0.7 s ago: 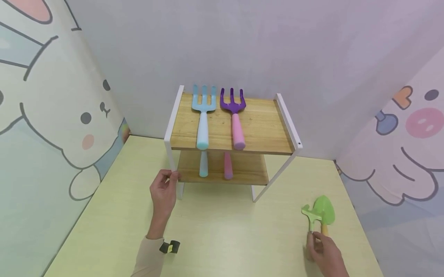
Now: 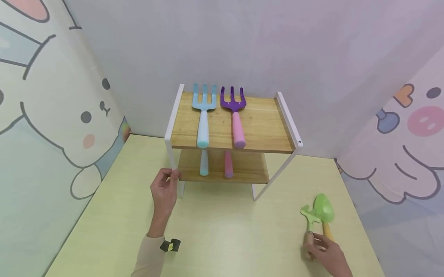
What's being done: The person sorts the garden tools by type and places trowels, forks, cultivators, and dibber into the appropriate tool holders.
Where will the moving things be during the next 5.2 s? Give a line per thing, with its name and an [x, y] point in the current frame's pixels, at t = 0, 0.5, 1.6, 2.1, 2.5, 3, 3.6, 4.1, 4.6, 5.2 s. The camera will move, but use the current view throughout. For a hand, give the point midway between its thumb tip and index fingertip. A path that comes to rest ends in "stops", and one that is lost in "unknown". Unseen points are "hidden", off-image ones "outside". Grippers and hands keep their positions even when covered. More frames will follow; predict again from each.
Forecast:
light green hand rake with wooden handle: [310, 229] [307, 229] [301, 225] [298, 220] [295, 217] [292, 210] [292, 196] [289, 179] [281, 158] [276, 142]
right hand: [312, 243] [309, 244] [306, 241] [303, 236] [299, 234] [297, 227] [299, 213] [296, 196] [288, 174] [281, 157]

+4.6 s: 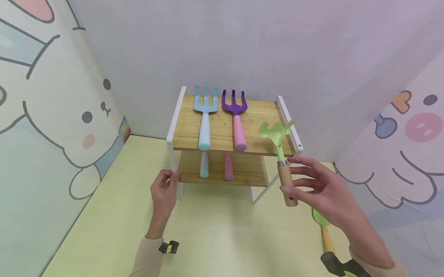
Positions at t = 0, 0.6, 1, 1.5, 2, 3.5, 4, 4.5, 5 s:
light green hand rake with wooden handle: [282, 162] [277, 145] [273, 138] [271, 128] [266, 121] stops
right hand: [289, 177] [282, 160] [280, 151] [275, 138] [268, 130] [280, 155] [281, 175] [283, 186] [282, 197]

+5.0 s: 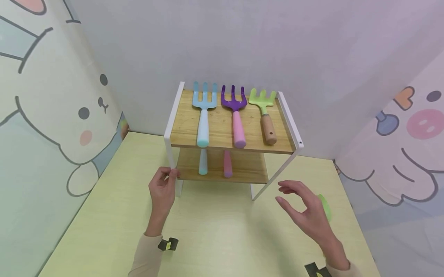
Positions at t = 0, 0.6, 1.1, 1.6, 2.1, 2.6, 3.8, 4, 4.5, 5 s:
right hand: [281, 195] [284, 206] [288, 212] [298, 219] [312, 227] [326, 237] [328, 241] [328, 241] [324, 243] [320, 240]

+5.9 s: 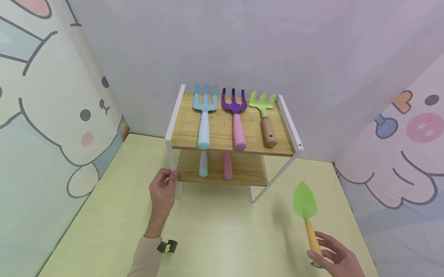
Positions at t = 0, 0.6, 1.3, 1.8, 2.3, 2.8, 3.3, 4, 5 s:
green trowel with yellow handle: [308, 222] [299, 225] [278, 220] [266, 210] [260, 199] [259, 188] [256, 178] [253, 167] [250, 160]
right hand: [313, 246] [302, 250] [282, 247] [271, 236] [263, 223] [259, 209] [254, 194] [249, 179] [246, 173]

